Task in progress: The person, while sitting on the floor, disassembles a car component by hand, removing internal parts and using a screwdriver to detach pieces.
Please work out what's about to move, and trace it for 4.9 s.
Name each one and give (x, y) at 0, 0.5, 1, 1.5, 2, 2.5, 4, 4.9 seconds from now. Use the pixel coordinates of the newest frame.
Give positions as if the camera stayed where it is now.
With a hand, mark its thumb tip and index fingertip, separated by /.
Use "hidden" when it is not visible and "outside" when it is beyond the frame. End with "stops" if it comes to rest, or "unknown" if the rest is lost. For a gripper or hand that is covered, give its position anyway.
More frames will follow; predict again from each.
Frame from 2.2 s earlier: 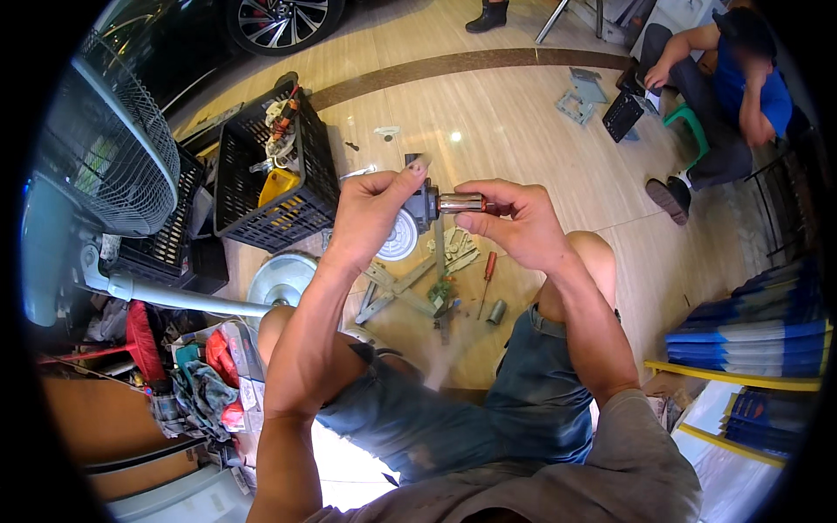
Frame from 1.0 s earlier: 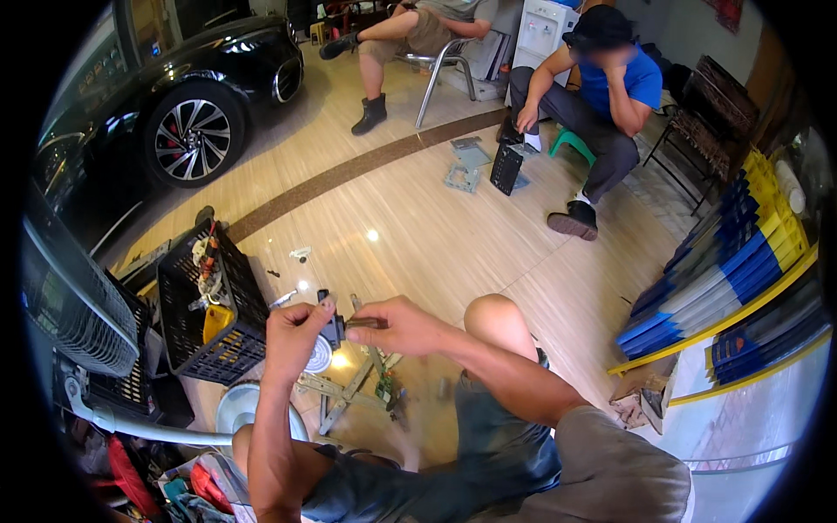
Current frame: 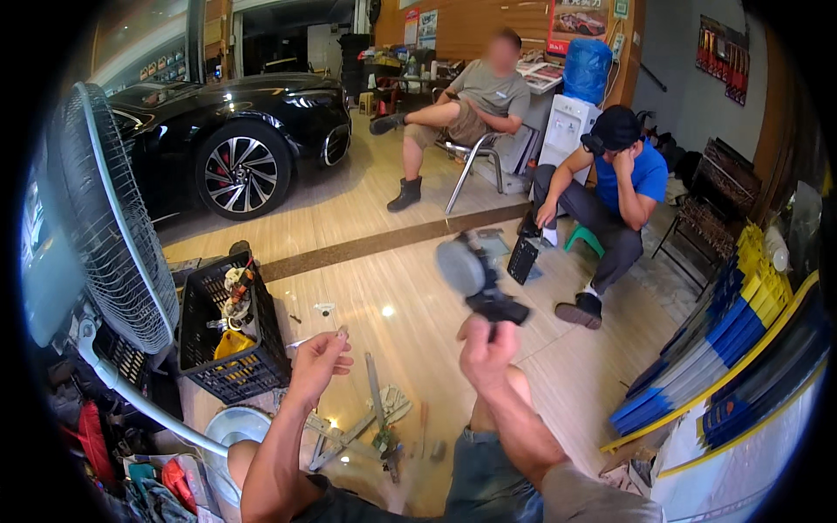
black car window motor with exposed metal rotor: (476, 278) (413, 304) (355, 349) (333, 353) (329, 353) (329, 353) (348, 336) (321, 359)
left hand: (341, 330)/(348, 338) (315, 327)/(343, 329) (329, 321)/(353, 330) (307, 312)/(333, 322) (297, 308)/(324, 319) (312, 316)/(324, 311) (321, 318)/(339, 334) (257, 305)/(324, 301)
right hand: (476, 311)/(471, 317) (407, 326)/(414, 323) (370, 368)/(377, 344) (351, 377)/(357, 350) (349, 376)/(350, 354) (353, 375)/(351, 361) (383, 339)/(373, 334) (355, 365)/(347, 368)

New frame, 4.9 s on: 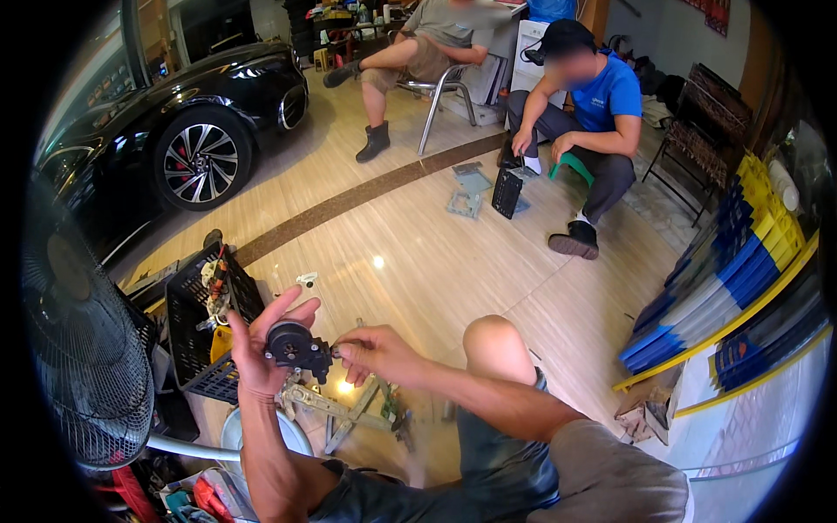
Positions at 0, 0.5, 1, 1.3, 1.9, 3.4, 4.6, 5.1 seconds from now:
black car window motor with exposed metal rotor: (302, 350) (317, 344) (314, 335) (336, 322) (337, 323) (322, 321) stops
left hand: (220, 309)/(291, 285) (250, 306)/(280, 294) (249, 301)/(294, 275) (293, 296)/(327, 294) (308, 297)/(330, 304) (293, 301)/(320, 308) (284, 302)/(318, 310) (285, 302)/(317, 310)
right hand: (341, 347)/(334, 350) (346, 351)/(340, 335) (356, 326)/(351, 319) (366, 324)/(361, 304) (368, 324)/(366, 311) (375, 324)/(370, 300) (378, 317)/(376, 310) (375, 321)/(374, 304)

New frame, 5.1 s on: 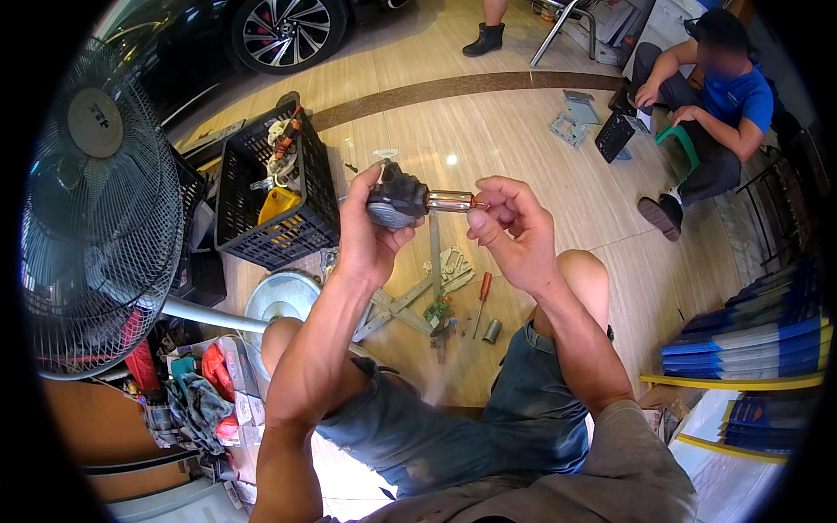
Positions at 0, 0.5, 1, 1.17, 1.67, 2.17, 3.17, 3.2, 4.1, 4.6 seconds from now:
black car window motor with exposed metal rotor: (405, 200) (406, 202) (407, 201) (407, 202) (408, 204) (410, 203) (419, 203) (419, 202) (433, 208) (442, 215)
right hand: (473, 214)/(477, 194) (467, 219)/(474, 194) (467, 216)/(472, 205) (468, 218)/(474, 192) (462, 225)/(469, 197) (463, 226)/(468, 196) (478, 210)/(478, 183) (480, 208)/(479, 183) (503, 186)/(492, 187) (512, 177)/(499, 191)

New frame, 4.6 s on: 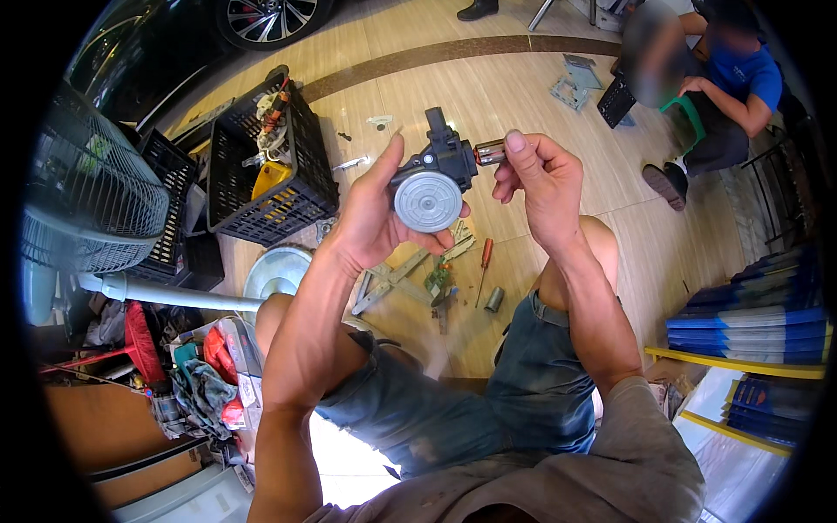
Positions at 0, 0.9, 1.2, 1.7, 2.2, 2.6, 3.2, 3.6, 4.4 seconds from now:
black car window motor with exposed metal rotor: (437, 179) (433, 179) (434, 179) (439, 182) (439, 179) (434, 188) (437, 199) (437, 206) (436, 199)
left hand: (394, 134)/(460, 172) (399, 134)/(455, 179) (404, 136)/(454, 178) (411, 149)/(454, 170) (409, 148)/(453, 175) (399, 138)/(454, 182) (415, 163)/(450, 184) (422, 175)/(461, 190) (416, 163)/(458, 187)
right hand: (512, 136)/(498, 152) (494, 166)/(491, 145) (496, 157)/(491, 150) (506, 149)/(495, 152) (499, 149)/(497, 165) (490, 153)/(488, 166) (487, 159)/(486, 173) (479, 161)/(484, 180) (491, 166)/(482, 139)

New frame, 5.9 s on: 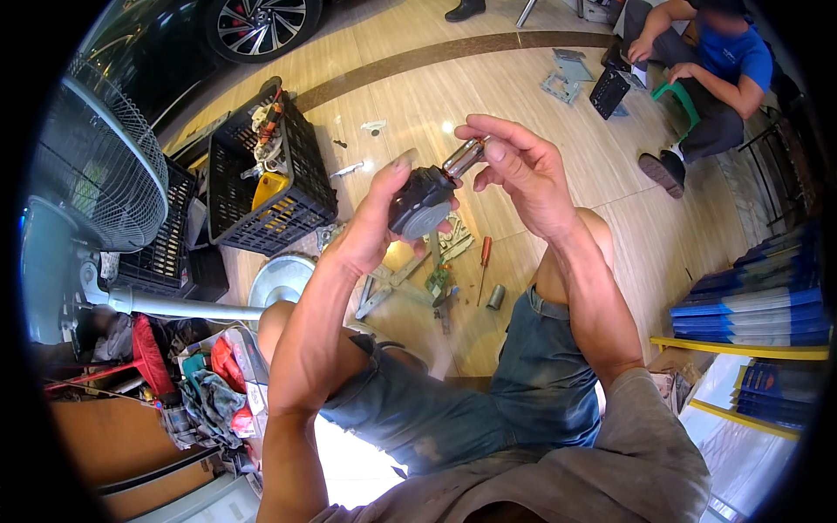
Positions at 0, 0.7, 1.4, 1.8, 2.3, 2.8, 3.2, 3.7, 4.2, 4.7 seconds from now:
black car window motor with exposed metal rotor: (428, 197) (427, 199) (430, 197) (426, 199) (436, 198) (453, 212) (455, 206) stops
left hand: (400, 157)/(451, 184) (396, 152)/(453, 185) (401, 157)/(451, 183) (396, 157)/(447, 182) (412, 186)/(452, 177) (456, 267)/(462, 183) (474, 259)/(461, 165) (477, 245)/(455, 156) stops
right hand: (486, 149)/(472, 122) (484, 153)/(472, 120) (490, 150)/(472, 125) (479, 157)/(466, 136) (478, 168)/(464, 133) (472, 187)/(464, 151) (475, 187)/(466, 144) (478, 191)/(468, 141) (473, 197)/(464, 141) (469, 208)/(457, 151)

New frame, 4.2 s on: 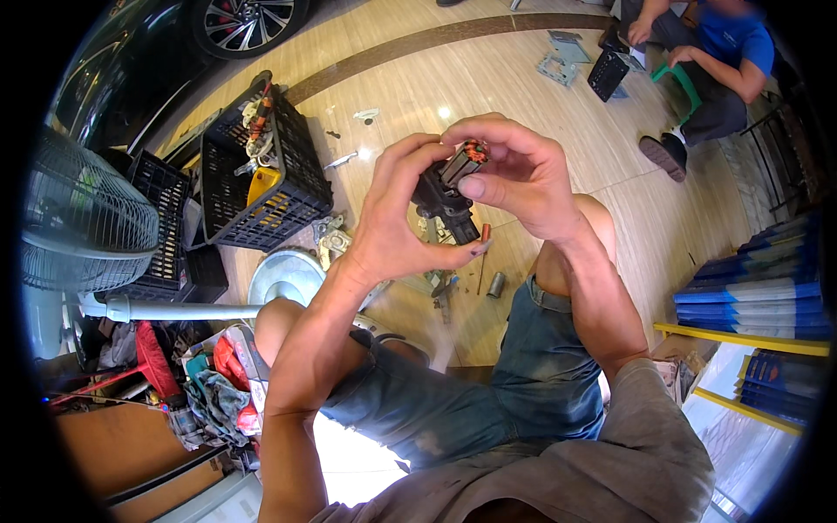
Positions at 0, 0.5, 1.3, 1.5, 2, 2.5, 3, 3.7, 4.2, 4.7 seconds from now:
left hand: (474, 240)/(448, 146) (471, 236)/(443, 150) (467, 233)/(439, 148) (468, 235)/(441, 150) (469, 233)/(442, 146) (462, 230)/(441, 144) (468, 234)/(443, 148) (473, 242)/(452, 155) (459, 233)/(450, 151) (454, 228)/(439, 144)
right hand: (465, 188)/(454, 129) (461, 200)/(446, 140) (464, 192)/(454, 140) (459, 196)/(451, 146) (466, 188)/(456, 125) (461, 188)/(452, 125) (456, 189)/(447, 132) (442, 214)/(431, 163) (443, 218)/(429, 167) (455, 175)/(455, 137)

